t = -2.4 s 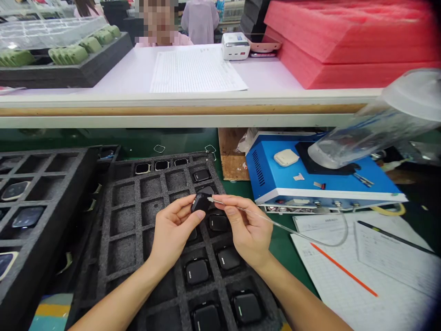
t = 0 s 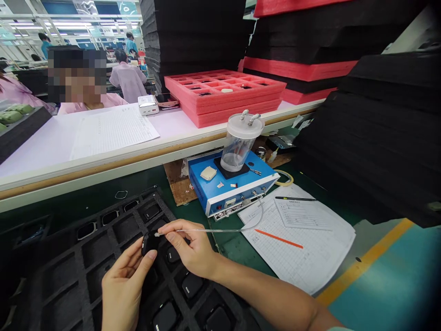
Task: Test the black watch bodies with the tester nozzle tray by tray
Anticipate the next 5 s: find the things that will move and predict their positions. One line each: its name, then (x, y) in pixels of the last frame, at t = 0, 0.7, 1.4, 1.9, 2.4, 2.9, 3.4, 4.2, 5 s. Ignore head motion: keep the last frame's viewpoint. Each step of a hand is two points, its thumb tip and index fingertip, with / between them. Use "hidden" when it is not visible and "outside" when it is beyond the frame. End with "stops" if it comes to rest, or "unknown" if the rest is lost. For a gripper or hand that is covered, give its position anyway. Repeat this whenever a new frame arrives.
tester nozzle with clear tube: (158, 234) (158, 235) (158, 236) (158, 242) (157, 237) (164, 238) (161, 254) (161, 250) (159, 254)
black watch body: (150, 243) (150, 244) (150, 244) (151, 250) (150, 245) (137, 241) (129, 236) stops
black watch body: hidden hidden hidden hidden hidden hidden hidden outside (155, 255)
left hand: (154, 248)/(143, 237) (156, 251)/(145, 236) (157, 251)/(147, 238) (158, 257)/(151, 241) (157, 252)/(147, 239) (136, 242)/(131, 229) (129, 258)/(127, 241) outside (160, 263)/(160, 246)
right hand: (167, 235)/(159, 233) (167, 235)/(159, 234) (168, 236)/(160, 237) (170, 240)/(163, 240) (168, 236)/(160, 237) (172, 240)/(165, 239) (171, 251)/(169, 248) (169, 246)/(165, 244) (174, 253)/(164, 255)

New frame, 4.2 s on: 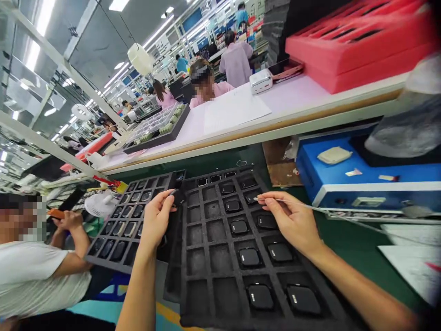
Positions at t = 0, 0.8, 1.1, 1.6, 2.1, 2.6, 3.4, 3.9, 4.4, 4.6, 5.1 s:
black watch body: (178, 198) (254, 203) (254, 203) (254, 202) (254, 202) (252, 200) (247, 196) (247, 197) (248, 198) stops
left hand: (175, 195)/(177, 191) (255, 207)/(255, 197) (255, 207)/(255, 197) (255, 207)/(255, 196) (255, 207)/(255, 196) (256, 205)/(251, 195) (256, 202)/(247, 192) (256, 202)/(247, 191) (256, 203)/(250, 193) stops

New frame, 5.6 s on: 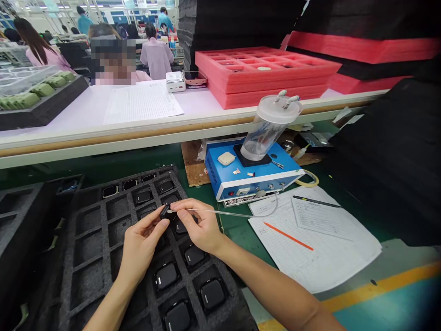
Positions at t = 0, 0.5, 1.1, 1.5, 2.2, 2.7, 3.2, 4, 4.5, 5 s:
tester nozzle with clear tube: (170, 211) (177, 209) (174, 221) (174, 227) (177, 228) (173, 216) stops
black watch body: (165, 211) (155, 215) outside stops
black watch body: hidden hidden hidden hidden (75, 233) (169, 220) stops
black foam compartment tray: (142, 260) (142, 260) (149, 266) (154, 275) (154, 257) stops
left hand: (171, 218)/(166, 206) (143, 223)/(149, 205) outside outside (55, 250)/(55, 223) (175, 229)/(168, 215) (176, 229)/(171, 213) stops
right hand: (179, 212)/(172, 213) (184, 213)/(178, 213) (186, 215)/(185, 215) (184, 221)/(184, 218) (183, 221)/(182, 219) (185, 218)/(177, 218) stops

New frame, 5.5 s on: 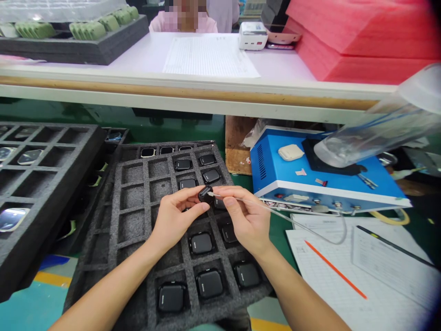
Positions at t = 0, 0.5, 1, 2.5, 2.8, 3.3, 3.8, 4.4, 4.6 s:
tester nozzle with clear tube: (212, 194) (213, 190) (217, 187) (214, 190) (215, 188) (214, 191) (215, 206) (214, 203) (214, 201)
black watch body: (205, 195) (199, 190) (198, 188) (199, 190) (198, 190) (203, 189) (174, 250) (168, 250) (168, 250)
left hand: (210, 206)/(207, 188) (210, 202)/(203, 183) (213, 200)/(202, 182) (212, 202)/(204, 184) (212, 201)/(202, 183) (209, 201)/(205, 184) (163, 266)/(181, 247) outside outside

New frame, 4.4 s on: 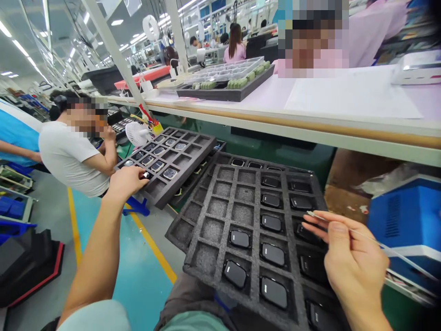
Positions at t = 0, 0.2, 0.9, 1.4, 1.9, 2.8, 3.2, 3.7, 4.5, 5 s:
tester nozzle with clear tube: (310, 213) (310, 213) (322, 201) (318, 201) (318, 201) (321, 198) stops
black watch body: (145, 175) (144, 171) (313, 191) (312, 192) (311, 192) (318, 191) stops
left hand: (146, 180)/(147, 177) (146, 174)/(147, 165) (303, 201)/(289, 191) (308, 205)/(292, 196) (306, 206)/(292, 197) (308, 205)/(292, 193) (312, 203)/(293, 190) stops
right hand: (333, 218)/(319, 217) (330, 216)/(317, 215) (341, 213)/(329, 206) (337, 213)/(328, 205) (336, 212)/(327, 204) (337, 207)/(325, 201) (337, 205)/(322, 198) (338, 205)/(323, 197) (333, 204)/(320, 196) (333, 204)/(322, 197)

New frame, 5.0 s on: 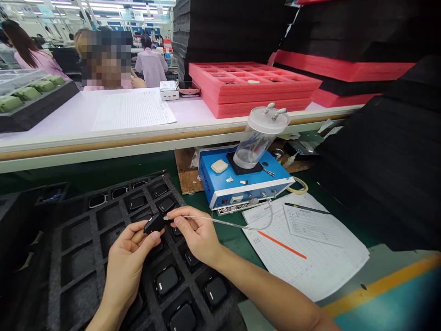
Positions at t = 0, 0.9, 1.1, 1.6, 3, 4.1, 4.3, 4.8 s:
tester nozzle with clear tube: (167, 218) (166, 218) (166, 218) (166, 219) (168, 217) (164, 237) (167, 235) (164, 230)
black watch body: (155, 223) (155, 224) (155, 224) (155, 224) (157, 223) (106, 308) stops
left hand: (162, 231)/(152, 222) (163, 232)/(152, 224) (163, 232)/(152, 224) (163, 232)/(153, 225) (161, 233)/(152, 225) outside/(103, 304) outside unknown
right hand: (175, 219)/(168, 218) (176, 219)/(167, 219) (175, 219)/(168, 218) (175, 220)/(169, 219) (174, 219)/(168, 219) (175, 236)/(173, 232) (175, 239)/(174, 233) (173, 232)/(170, 228)

